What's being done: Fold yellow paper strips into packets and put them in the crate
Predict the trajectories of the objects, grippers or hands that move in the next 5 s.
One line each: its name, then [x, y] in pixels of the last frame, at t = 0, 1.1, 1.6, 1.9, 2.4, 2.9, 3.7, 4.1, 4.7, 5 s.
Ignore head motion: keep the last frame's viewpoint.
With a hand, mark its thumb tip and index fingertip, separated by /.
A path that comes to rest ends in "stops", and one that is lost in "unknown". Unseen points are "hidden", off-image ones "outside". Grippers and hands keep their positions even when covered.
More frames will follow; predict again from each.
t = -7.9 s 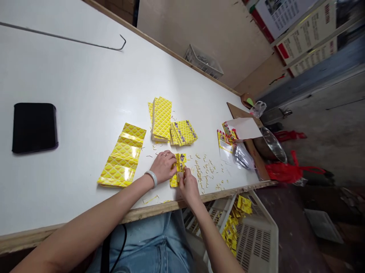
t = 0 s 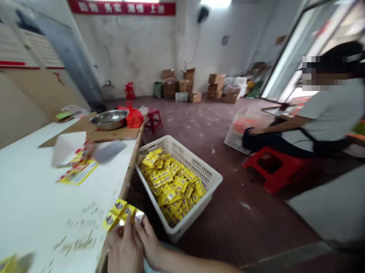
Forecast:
yellow printed paper packet: [123, 216] [114, 217] [132, 200] hidden hidden hidden hidden hidden hidden hidden
left hand: [134, 226]/[132, 215] [99, 227]/[103, 213] [118, 220]/[119, 204] [84, 269]/[79, 241] unknown
right hand: [136, 220]/[131, 212] [126, 206]/[127, 207] [138, 201]/[140, 202] unknown

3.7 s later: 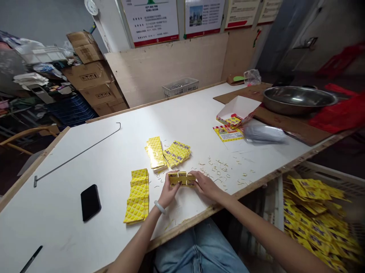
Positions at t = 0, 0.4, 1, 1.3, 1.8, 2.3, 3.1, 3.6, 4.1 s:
yellow printed paper packet: [182, 179] [182, 180] [182, 180] [183, 177] [178, 152] [190, 153] [217, 174] [220, 177] [200, 175]
left hand: [178, 180]/[175, 170] [179, 181]/[178, 177] [178, 180]/[177, 177] [178, 179]/[177, 174] [181, 142]/[175, 134] [185, 151]/[182, 148] [219, 180]/[207, 153] [227, 193]/[214, 163] [193, 167]/[196, 159]
right hand: [193, 179]/[188, 173] [194, 178]/[188, 168] [196, 176]/[188, 169] [197, 176]/[188, 174] [184, 144]/[185, 144] [204, 153]/[207, 151] [228, 158]/[219, 154] [224, 165]/[220, 168] [207, 167]/[209, 163]

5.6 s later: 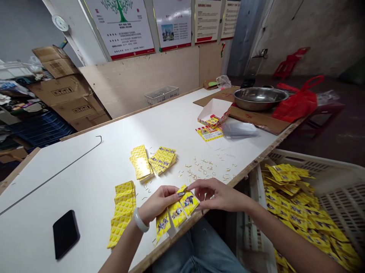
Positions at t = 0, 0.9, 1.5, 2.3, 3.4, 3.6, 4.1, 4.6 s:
yellow printed paper packet: [177, 212] [184, 225] [177, 226] [184, 199] [181, 223] [182, 225] [186, 209] [184, 201]
left hand: [184, 196]/[187, 200] [183, 196]/[180, 176] unknown
right hand: [199, 207]/[188, 192] [192, 194]/[193, 181] [199, 211]/[187, 197] [204, 203]/[204, 204] [194, 230]/[187, 199] [194, 231]/[185, 212] [195, 217]/[197, 219] [198, 214]/[187, 205]

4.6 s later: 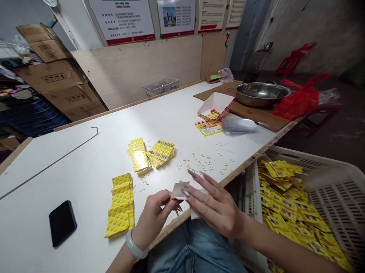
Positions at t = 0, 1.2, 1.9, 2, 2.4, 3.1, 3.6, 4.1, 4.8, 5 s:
yellow printed paper packet: [182, 194] [188, 209] [181, 201] [177, 196] [195, 153] stops
yellow printed paper packet: hidden hidden hidden hidden hidden [161, 152] [160, 149] [157, 174] [166, 177] [169, 179]
left hand: [177, 200]/[179, 206] [176, 202]/[172, 194] [172, 183]/[173, 180] [166, 181]/[168, 180] [162, 172]/[161, 166] stops
right hand: [196, 207]/[186, 199] [182, 203]/[183, 206] [193, 177]/[178, 188] [193, 182]/[182, 187] [198, 159]/[202, 155] [167, 146]/[172, 144] [166, 144]/[169, 143] [163, 172]/[168, 155] [168, 174]/[158, 169] [171, 175]/[161, 167]

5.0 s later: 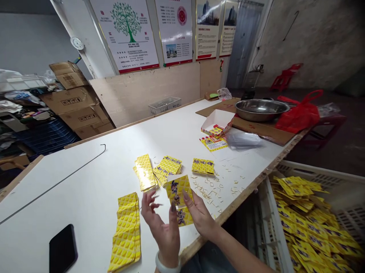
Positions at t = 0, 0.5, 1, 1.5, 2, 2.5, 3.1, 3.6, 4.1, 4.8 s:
yellow printed paper packet: [180, 199] [181, 200] [184, 187] [194, 187] [195, 187] [199, 192] [197, 200] [176, 193] [171, 191] [172, 198]
left hand: [172, 203]/[155, 191] [174, 195]/[175, 188] [207, 222]/[179, 193] [194, 202]/[170, 187] [199, 209]/[170, 202] [199, 205]/[186, 185] [205, 202]/[206, 196] [180, 188]/[181, 181] [172, 187]/[173, 179] [169, 191]/[170, 179]
right hand: [183, 195]/[172, 185] [189, 190]/[187, 195] [190, 184]/[190, 193] [204, 185]/[204, 196] [204, 182]/[204, 194] [205, 186]/[205, 198] [199, 190]/[200, 202] [187, 187]/[181, 192] [180, 203]/[185, 202] [186, 215]/[185, 206]

